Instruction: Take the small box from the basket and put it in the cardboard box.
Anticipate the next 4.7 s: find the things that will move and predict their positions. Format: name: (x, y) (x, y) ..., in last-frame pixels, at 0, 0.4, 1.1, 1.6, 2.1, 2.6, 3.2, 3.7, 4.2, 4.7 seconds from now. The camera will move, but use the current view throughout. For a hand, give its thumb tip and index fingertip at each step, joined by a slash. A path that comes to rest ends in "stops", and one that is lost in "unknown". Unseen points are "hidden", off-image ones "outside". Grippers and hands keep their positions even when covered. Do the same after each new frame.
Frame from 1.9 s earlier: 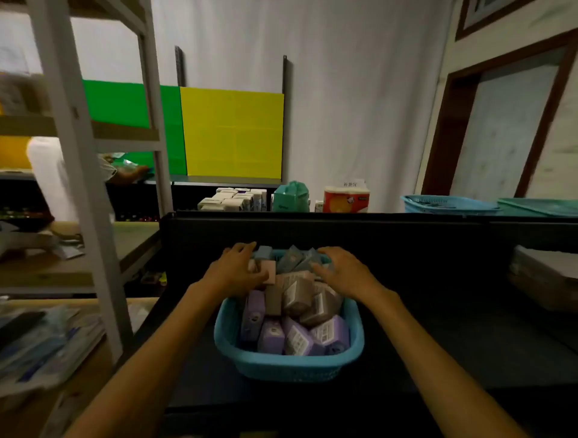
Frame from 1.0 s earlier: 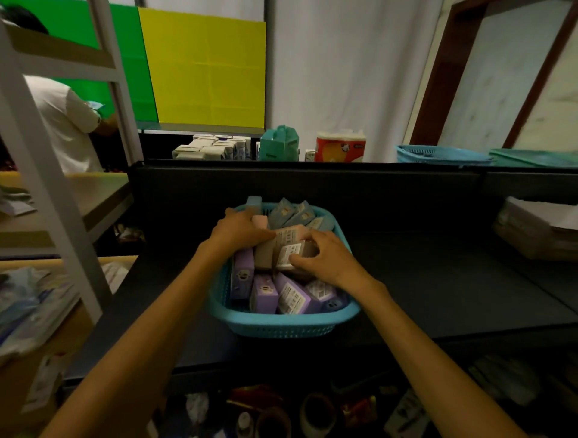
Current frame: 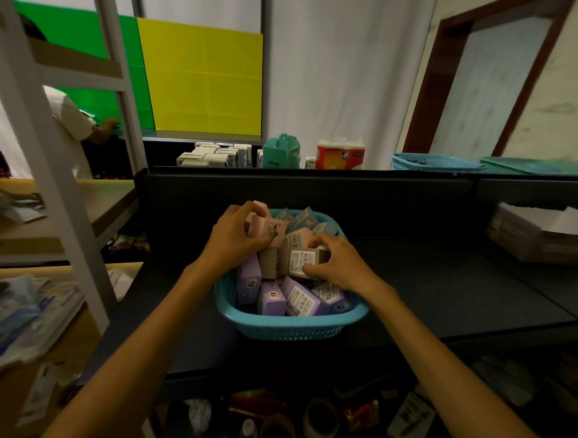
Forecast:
small pink box with star window: (266, 228) (276, 232) (265, 235) (257, 223) (388, 234) outside outside (557, 191) (544, 203) (535, 219)
small brown box with star window: (306, 262) (306, 265) (308, 258) (323, 242) (433, 262) outside outside outside (552, 218) (546, 224)
left hand: (271, 237)/(263, 214) (271, 238)/(267, 207) (259, 232)/(261, 215) (257, 230)/(249, 210) (364, 237)/(356, 209) (522, 253)/(510, 235) (575, 218)/(571, 206) (536, 198)/(527, 185) (525, 214)/(528, 191) (511, 218)/(506, 205)
right hand: (302, 270)/(307, 246) (303, 270)/(309, 246) (309, 264)/(315, 241) (325, 249)/(338, 235) (429, 246)/(424, 241) outside outside outside (547, 219)/(541, 207) (539, 225)/(529, 213)

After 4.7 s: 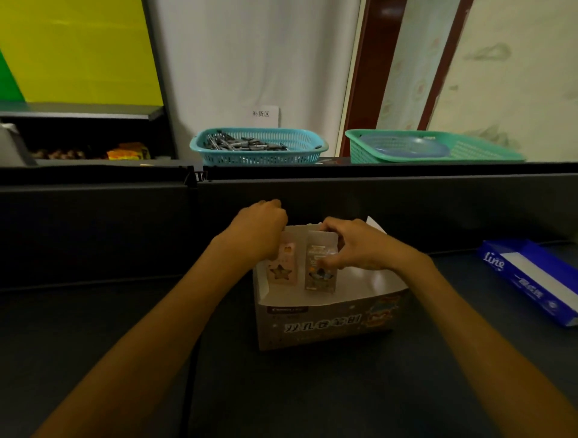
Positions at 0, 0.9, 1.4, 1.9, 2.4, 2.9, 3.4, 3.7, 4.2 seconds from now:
small pink box with star window: (282, 263) (279, 267) (273, 267) (271, 268) (269, 264) (269, 264) (269, 264) (269, 264) hidden
small brown box with star window: (321, 266) (326, 265) (328, 265) (318, 253) (295, 261) (295, 261) (295, 261) (295, 261) hidden
left hand: (275, 251)/(283, 225) (282, 254)/(289, 219) (278, 255)/(276, 226) (279, 240)/(278, 211) (244, 240)/(244, 209) (247, 246)/(245, 211) (210, 279)/(207, 237) (77, 338)/(71, 276) outside
right hand: (320, 264)/(316, 239) (320, 263)/(320, 236) (322, 263)/(323, 237) (312, 251)/(311, 226) (301, 253)/(295, 229) (300, 238)/(300, 210) (266, 265)/(263, 230) (144, 316)/(147, 264) outside

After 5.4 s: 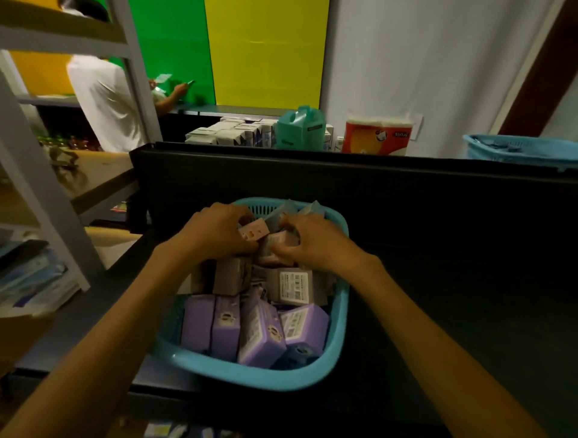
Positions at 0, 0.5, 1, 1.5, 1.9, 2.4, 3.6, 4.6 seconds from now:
small pink box with star window: (253, 231) (236, 214) (241, 201) (306, 199) (466, 234) outside outside outside
small pink box with star window: (277, 247) (264, 242) (297, 219) (385, 244) outside outside outside outside
left hand: (260, 244)/(255, 216) (241, 219)/(240, 196) (241, 203)/(242, 183) (307, 203)/(306, 142) (459, 228)/(481, 183) outside outside outside
right hand: (273, 243)/(273, 226) (280, 243)/(284, 218) (309, 228)/(326, 212) (377, 264)/(384, 211) outside/(572, 246) outside outside outside

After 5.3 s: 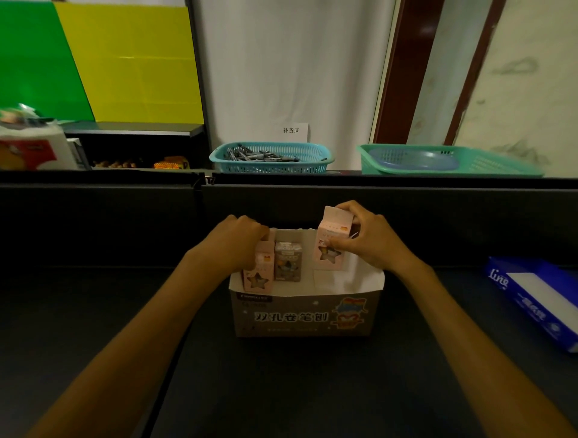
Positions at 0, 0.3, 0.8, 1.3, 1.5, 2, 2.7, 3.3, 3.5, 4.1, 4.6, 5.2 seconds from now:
small pink box with star window: (259, 268) (256, 267) (246, 247) stops
small pink box with star window: (332, 243) (324, 242) (257, 270) (250, 275) stops
left hand: (255, 260)/(267, 235) (260, 246)/(264, 217) (223, 257)/(226, 217) (222, 266)/(224, 224) (225, 265)/(227, 223) (198, 273)/(194, 230) outside outside outside outside outside outside
right hand: (328, 241)/(332, 211) (319, 239)/(323, 208) (259, 272)/(256, 245) (253, 277)/(253, 247) (255, 265)/(258, 234) (247, 258)/(246, 226) outside outside outside outside outside outside

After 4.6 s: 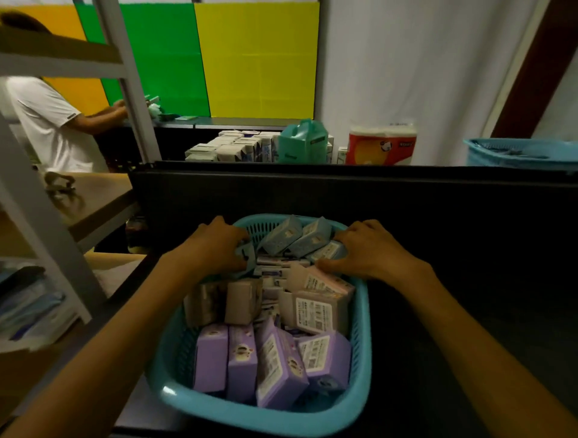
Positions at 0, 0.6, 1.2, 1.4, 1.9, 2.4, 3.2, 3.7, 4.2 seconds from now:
small blue box with star window: (246, 256) (249, 241) (262, 219) (273, 219) (330, 232) (573, 297) outside outside outside
small blue box with star window: (329, 254) (332, 249) (354, 232) (364, 243) (427, 283) outside outside outside outside
left hand: (248, 263)/(249, 234) (253, 249)/(250, 223) (264, 230)/(256, 206) (272, 230)/(266, 207) (329, 237)/(322, 207) (554, 293)/(547, 247) outside outside outside
right hand: (316, 260)/(330, 239) (328, 248)/(336, 224) (340, 239)/(358, 222) (334, 250)/(350, 236) (421, 258)/(428, 253) outside outside outside outside

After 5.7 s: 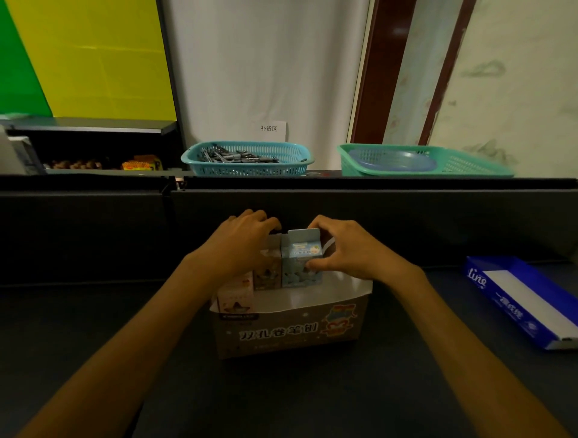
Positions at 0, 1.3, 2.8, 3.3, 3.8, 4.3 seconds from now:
small blue box with star window: (291, 263) (297, 246) hidden hidden hidden hidden
small blue box with star window: (305, 261) (296, 274) (296, 274) hidden hidden hidden
left hand: (279, 256)/(283, 218) (258, 237)/(250, 206) outside outside outside outside
right hand: (306, 263)/(305, 237) (293, 256)/(292, 227) outside outside outside outside

